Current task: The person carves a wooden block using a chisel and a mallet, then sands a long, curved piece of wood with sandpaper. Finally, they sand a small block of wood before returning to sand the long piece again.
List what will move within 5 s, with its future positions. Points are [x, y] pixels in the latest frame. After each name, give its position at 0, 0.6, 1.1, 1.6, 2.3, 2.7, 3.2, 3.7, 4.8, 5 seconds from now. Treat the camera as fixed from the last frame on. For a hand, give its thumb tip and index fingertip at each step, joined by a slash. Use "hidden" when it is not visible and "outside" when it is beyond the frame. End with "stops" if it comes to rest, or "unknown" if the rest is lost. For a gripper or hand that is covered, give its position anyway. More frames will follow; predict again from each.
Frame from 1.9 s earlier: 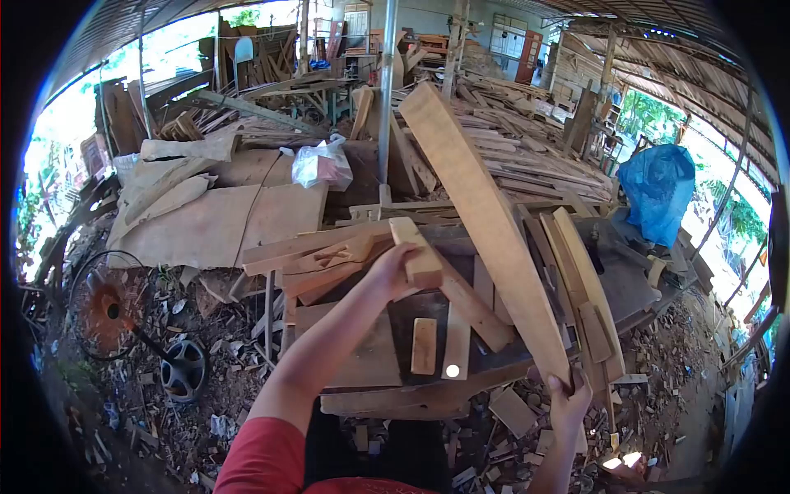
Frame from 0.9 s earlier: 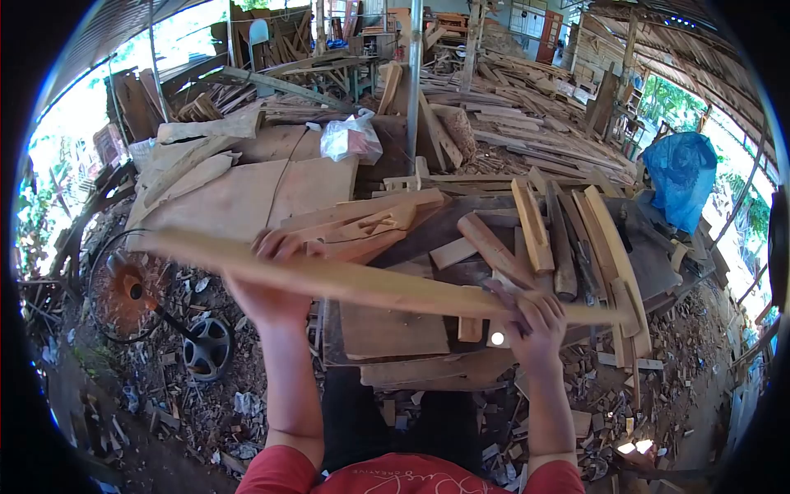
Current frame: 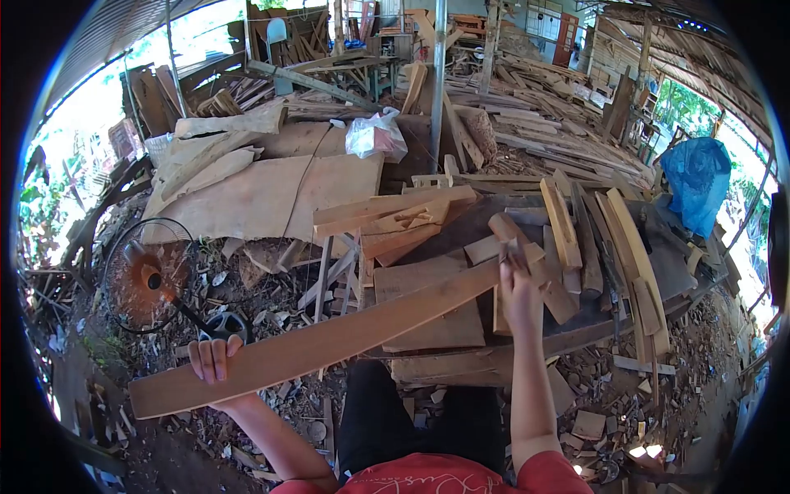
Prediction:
long curved wooden plank: [328, 342] [346, 334] [344, 343] [351, 350] [353, 348] [338, 356] [346, 355] [351, 344] [318, 374] [324, 372]
folded brown sandpaper: [513, 256] [541, 250] [537, 248] [543, 253] [464, 274] [514, 257] [526, 248] [537, 243] [521, 230] [493, 238]
left hand: [178, 355]/[200, 375] [192, 353]/[199, 372] [186, 363]/[191, 381] [189, 380]/[193, 388] [185, 379]/[192, 384] [184, 383]/[194, 388] [188, 383]/[197, 387] [189, 381]/[202, 376] [186, 433]/[186, 432] [183, 433]/[193, 435]
right hand: [504, 265]/[506, 257] [533, 252]/[533, 257] [525, 255]/[526, 263] [542, 253]/[540, 263] [470, 298]/[472, 295] [519, 264]/[514, 269] [532, 254]/[524, 250] [559, 241]/[552, 240] [530, 235]/[528, 236] [506, 254]/[499, 248]

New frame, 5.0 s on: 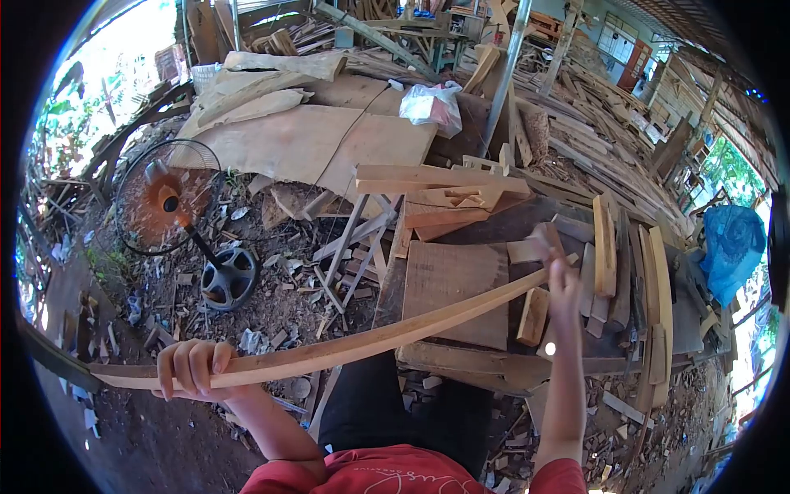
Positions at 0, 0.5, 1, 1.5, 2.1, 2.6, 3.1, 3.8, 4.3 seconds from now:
long curved wooden plank: [343, 348] [334, 359] [360, 350] [364, 352] [368, 332] [357, 319] [326, 265] [341, 277] [314, 280]
folded brown sandpaper: [546, 242] [559, 251] [559, 249] [577, 252] [524, 260] [522, 248] [488, 253] [518, 268] [492, 249]
left hand: [161, 390]/[173, 393] [152, 398]/[169, 408] [153, 395]/[166, 405] [144, 407]/[162, 412] [139, 387]/[156, 374] [136, 359]/[157, 341] [229, 293]/[285, 214] [259, 300]/[327, 269] [200, 312]/[255, 272]
right hand: [555, 263]/[548, 255] [564, 267]/[559, 259] [566, 266]/[563, 260] [578, 261]/[571, 269] [537, 289]/[533, 278] [518, 284]/[528, 268] [483, 273]/[494, 250] [521, 294]/[521, 285] [500, 268]/[499, 258]

